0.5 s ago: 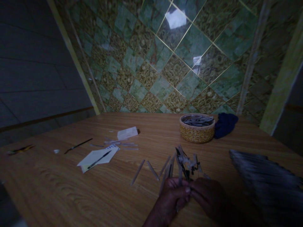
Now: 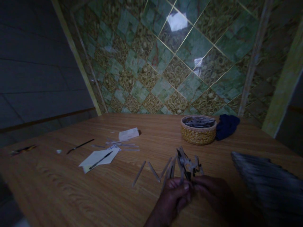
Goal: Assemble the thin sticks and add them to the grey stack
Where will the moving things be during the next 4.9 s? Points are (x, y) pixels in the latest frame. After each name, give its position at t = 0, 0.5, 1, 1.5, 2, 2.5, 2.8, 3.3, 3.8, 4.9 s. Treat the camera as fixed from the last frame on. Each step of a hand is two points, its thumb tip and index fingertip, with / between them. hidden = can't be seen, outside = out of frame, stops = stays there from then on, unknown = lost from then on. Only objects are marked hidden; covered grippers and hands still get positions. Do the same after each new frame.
translucent grey pen barrel: (183, 178) (190, 185) (191, 189) (190, 192) (192, 191) stops
left hand: (188, 184)/(193, 188) (190, 182)/(202, 194) (191, 183)/(203, 197) (191, 183)/(199, 201) (194, 185)/(193, 207) (196, 191)/(193, 209) (195, 189)/(192, 207) (195, 188)/(192, 206) (196, 190)/(190, 206) (196, 190)/(188, 205)
right hand: (196, 186)/(189, 186) (201, 179)/(194, 180) (201, 182)/(196, 184) (200, 184)/(198, 190) (201, 186)/(201, 193) (199, 184)/(210, 198) (201, 186)/(203, 190) (200, 185)/(202, 187) (200, 186)/(203, 189) (198, 186)/(202, 190)

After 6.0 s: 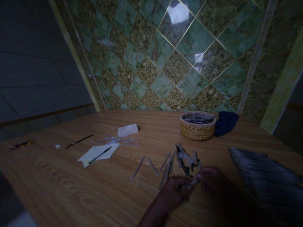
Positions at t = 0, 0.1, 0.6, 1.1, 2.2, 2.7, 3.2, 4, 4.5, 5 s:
translucent grey pen barrel: (192, 184) (191, 185) (188, 191) (198, 178) (208, 167) (208, 167) (201, 169) stops
left hand: (195, 187)/(193, 197) (193, 183)/(192, 197) (194, 189)/(193, 194) (175, 172)/(175, 176) (206, 198)/(206, 188) (195, 184)/(196, 190) (188, 175)/(187, 172) (179, 169)/(177, 172) (179, 168)/(179, 173) unknown
right hand: (196, 174)/(201, 182) (196, 173)/(201, 181) (195, 172)/(197, 179) (198, 168)/(201, 176) (210, 160)/(212, 165) (211, 159)/(213, 165) (205, 162)/(205, 166) (202, 166)/(202, 169) stops

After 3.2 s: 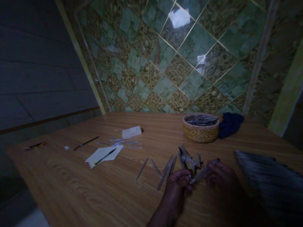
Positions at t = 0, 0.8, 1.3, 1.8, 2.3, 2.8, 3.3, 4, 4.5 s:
translucent grey pen barrel: (204, 172) (203, 173) (202, 172) (202, 172) (203, 173) (202, 182) (199, 182) stops
left hand: (191, 177)/(190, 174) (182, 171)/(180, 174) (182, 170)/(182, 175) unknown
right hand: (208, 164)/(208, 168) (205, 169)/(205, 172) (205, 170)/(205, 170) (205, 168)/(206, 170) (206, 167)/(206, 169) (202, 177)/(204, 183) (198, 182)/(200, 188) stops

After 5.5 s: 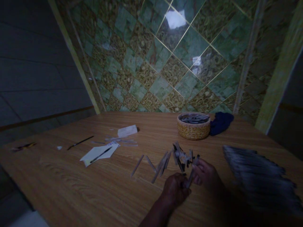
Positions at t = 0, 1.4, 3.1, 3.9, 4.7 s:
translucent grey pen barrel: (193, 172) (209, 165) hidden hidden hidden
left hand: (187, 193)/(186, 191) (189, 175)/(182, 183) (190, 185)/(189, 193) (163, 167)/(166, 170) (162, 171)/(162, 172)
right hand: (191, 165)/(193, 169) (216, 167)/(209, 167) (219, 176)/(216, 178) (204, 169)/(201, 172) (196, 174)/(193, 176)

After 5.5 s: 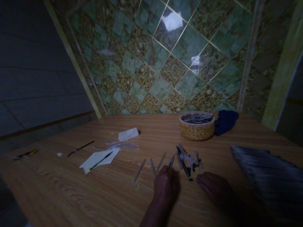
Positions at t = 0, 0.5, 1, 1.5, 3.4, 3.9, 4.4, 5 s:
translucent grey pen barrel: (160, 179) (160, 179) (160, 179) hidden (175, 168) (177, 171) (178, 173) (183, 173)
left hand: (175, 175)/(176, 180) (188, 186)/(192, 186) (180, 186)/(184, 185) (168, 175)/(166, 177) (185, 177)/(182, 174) (190, 181)/(184, 177) (189, 181)/(184, 179) (194, 186)/(189, 187)

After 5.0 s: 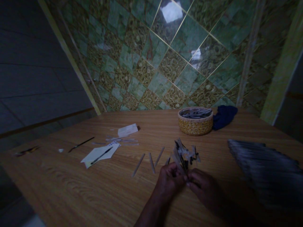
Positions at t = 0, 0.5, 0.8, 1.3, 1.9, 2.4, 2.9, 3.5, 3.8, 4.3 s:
translucent grey pen barrel: (180, 166) (187, 169) (194, 173) (192, 174) (194, 172) (191, 173) (154, 150) (157, 150) (161, 153) (172, 156)
thin black pen refill: hidden (167, 166) (167, 166) (167, 166) (167, 166) (167, 166) (167, 166) (176, 153) (181, 143) (192, 125)
left hand: (189, 178)/(185, 179) (194, 183)/(188, 185) (198, 187)/(194, 189) (200, 188)/(197, 190) (203, 190)/(196, 193) (189, 182)/(188, 183) (154, 158)/(155, 160) (158, 159)/(157, 159) (161, 161)/(160, 160) (169, 167)/(168, 166)
right hand: (190, 183)/(187, 184) (194, 186)/(191, 189) (193, 176)/(192, 179) (191, 176)/(194, 183) (193, 173)/(196, 180) (193, 166)/(199, 177) (173, 168)/(175, 172) (166, 165)/(169, 170) (167, 161)/(169, 167) (186, 133)/(189, 137)

